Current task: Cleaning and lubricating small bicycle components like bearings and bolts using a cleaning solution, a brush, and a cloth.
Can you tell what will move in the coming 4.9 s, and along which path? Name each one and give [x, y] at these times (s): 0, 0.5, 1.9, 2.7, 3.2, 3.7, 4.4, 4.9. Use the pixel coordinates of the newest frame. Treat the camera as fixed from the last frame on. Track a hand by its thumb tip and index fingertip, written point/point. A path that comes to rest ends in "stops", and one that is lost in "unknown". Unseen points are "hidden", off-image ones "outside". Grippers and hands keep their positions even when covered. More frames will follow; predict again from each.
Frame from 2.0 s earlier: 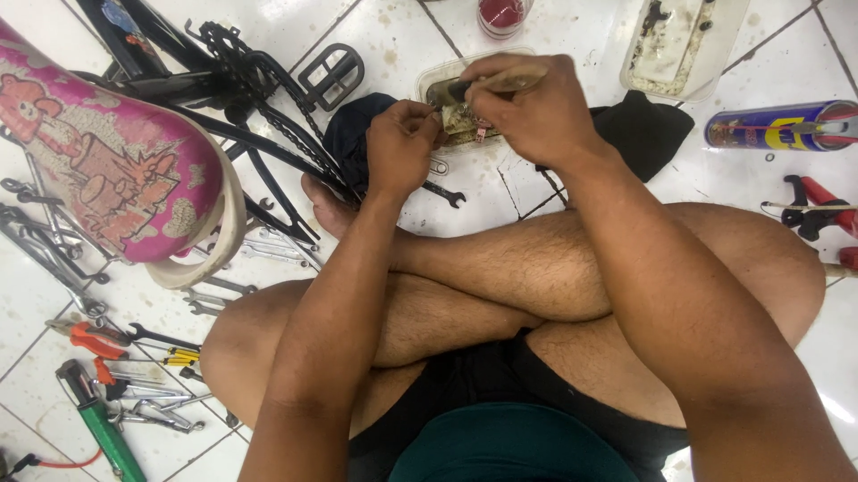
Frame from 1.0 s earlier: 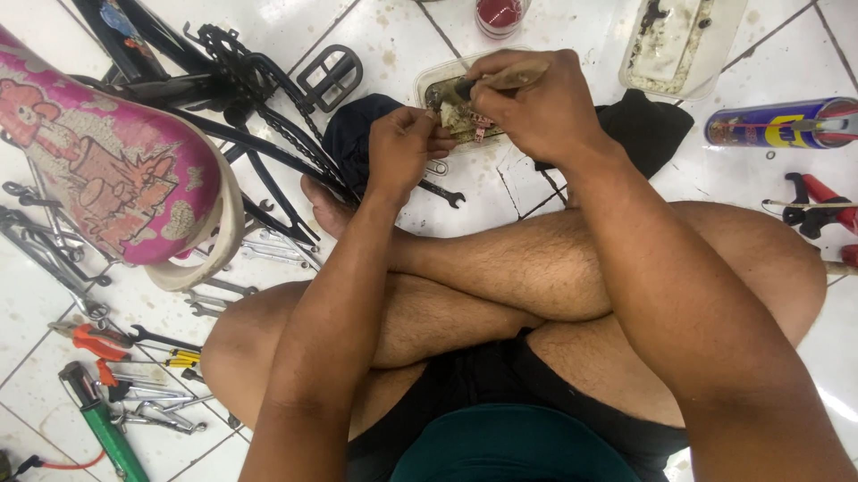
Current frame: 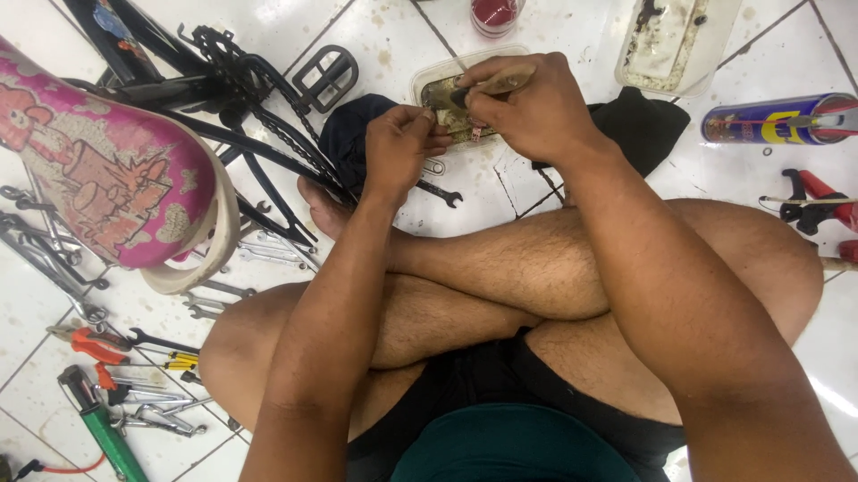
wooden-handled paintbrush: [487, 87] [505, 64] [487, 80] [483, 83] [486, 83] [482, 94] [474, 94] [492, 77]
right hand: [476, 100]/[463, 81] [486, 78]/[478, 65] [475, 96]/[465, 74] [475, 102]/[463, 83] [478, 101]/[464, 84] [478, 110]/[465, 93] [468, 107]/[459, 91] [483, 94]/[474, 83]

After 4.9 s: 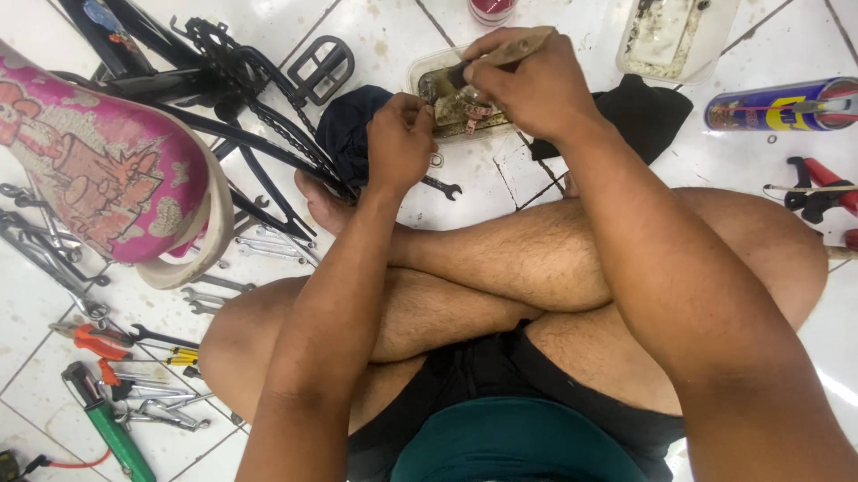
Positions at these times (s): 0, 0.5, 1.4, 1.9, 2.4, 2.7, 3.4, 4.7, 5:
wooden-handled paintbrush: [488, 62] [499, 57] [484, 70] [505, 38] outside outside outside [493, 64] [494, 67]
right hand: [479, 79]/[469, 68] [482, 77]/[473, 68] [471, 82]/[463, 69] [484, 40]/[482, 45] outside outside outside [479, 69]/[469, 65] [480, 68]/[469, 63]

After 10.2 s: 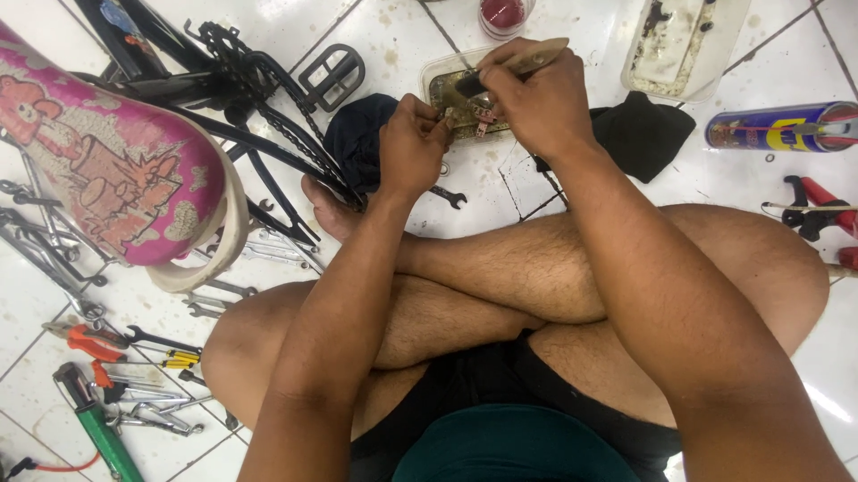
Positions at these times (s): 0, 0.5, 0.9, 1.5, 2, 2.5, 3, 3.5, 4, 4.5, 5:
left hand: [445, 125]/[436, 123] [444, 126]/[436, 125] [444, 125]/[437, 123] [446, 124]/[437, 124] [446, 124]/[436, 125] [446, 122]/[436, 126] [446, 124]/[438, 125] [441, 118]/[437, 119] [430, 105]/[442, 120] stops
right hand: [487, 79]/[479, 77] [487, 81]/[481, 82] [484, 80]/[477, 79] [485, 75]/[479, 75] [490, 76]/[482, 76] [486, 80]/[480, 83] [482, 77]/[476, 76] [501, 63]/[492, 65] [492, 68]/[483, 68] [478, 77]/[473, 81] [491, 64]/[484, 65]

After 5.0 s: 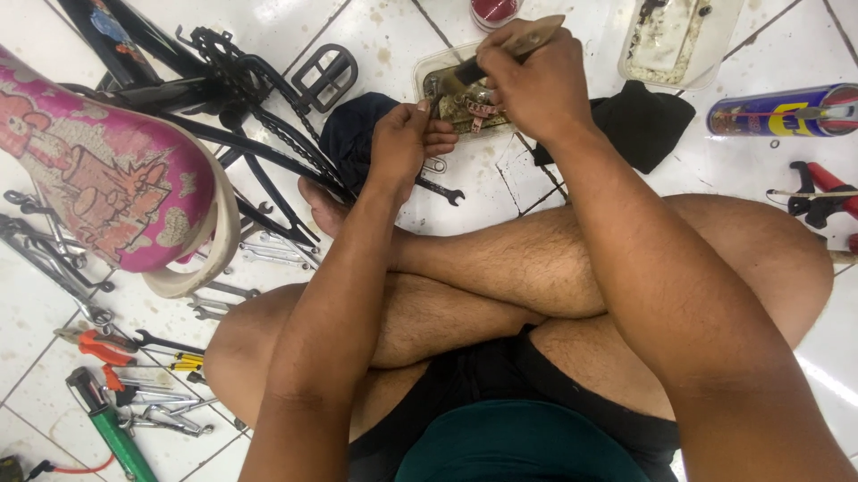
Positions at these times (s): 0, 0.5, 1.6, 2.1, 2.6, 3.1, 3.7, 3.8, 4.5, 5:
wooden-handled paintbrush: [496, 58] [503, 59] [514, 49] [488, 60] [521, 44] [520, 51] [520, 8] [520, 8] [523, 5] [493, 26]
dark metal bolt: [433, 96] [435, 96] [434, 100] [435, 104] [436, 102] [435, 97] [434, 98] [435, 98] [435, 97] [376, 121]
left hand: [422, 104]/[436, 117] [425, 105]/[437, 115] [426, 109]/[440, 116] [434, 115]/[442, 119] [432, 118]/[436, 111] [437, 117]/[439, 103] [434, 113]/[437, 110] [434, 114]/[438, 111] [432, 111]/[435, 110] [370, 131]/[377, 132]
right hand: [484, 60]/[476, 61] [486, 62]/[480, 64] [506, 53]/[503, 50] [485, 71]/[473, 58] [508, 47]/[505, 43] [520, 39]/[519, 42] outside outside [517, 2]/outside [416, 147]/[416, 147]

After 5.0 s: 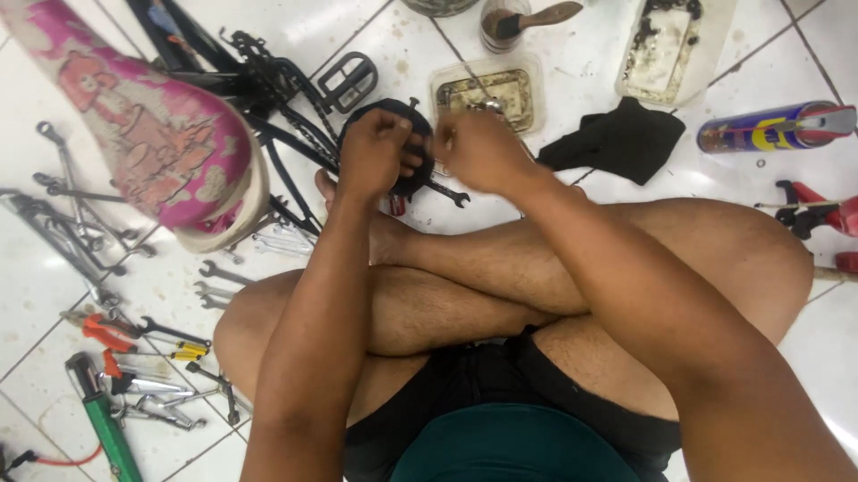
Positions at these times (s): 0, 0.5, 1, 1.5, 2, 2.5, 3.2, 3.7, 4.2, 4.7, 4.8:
dark metal bolt: [409, 114] [395, 107] [375, 98] hidden hidden hidden hidden hidden hidden hidden hidden
navy blue cloth: [402, 141] [389, 134] [416, 215] [444, 155] [448, 176] [441, 172] [454, 159] [455, 153] [455, 150] [426, 151] [428, 145]
left hand: [403, 122]/[408, 125] [366, 132]/[373, 133] [370, 120]/[376, 118] [449, 160]/[450, 158] [403, 118]/[437, 136] [427, 154]/[428, 142] [445, 129]/[474, 119] [455, 133]/[476, 133] [457, 138]/[483, 143] [406, 112]/[441, 114] [407, 113]/[443, 119]
right hand: [444, 138]/[443, 140] [418, 141]/[421, 153] [468, 148]/[462, 138] [455, 144]/[457, 119] [468, 123]/[465, 108] [453, 132]/[454, 109] [505, 121]/[472, 47] [488, 153]/[467, 222] [466, 150]/[463, 223] [457, 134]/[458, 123] [445, 153]/[457, 139]

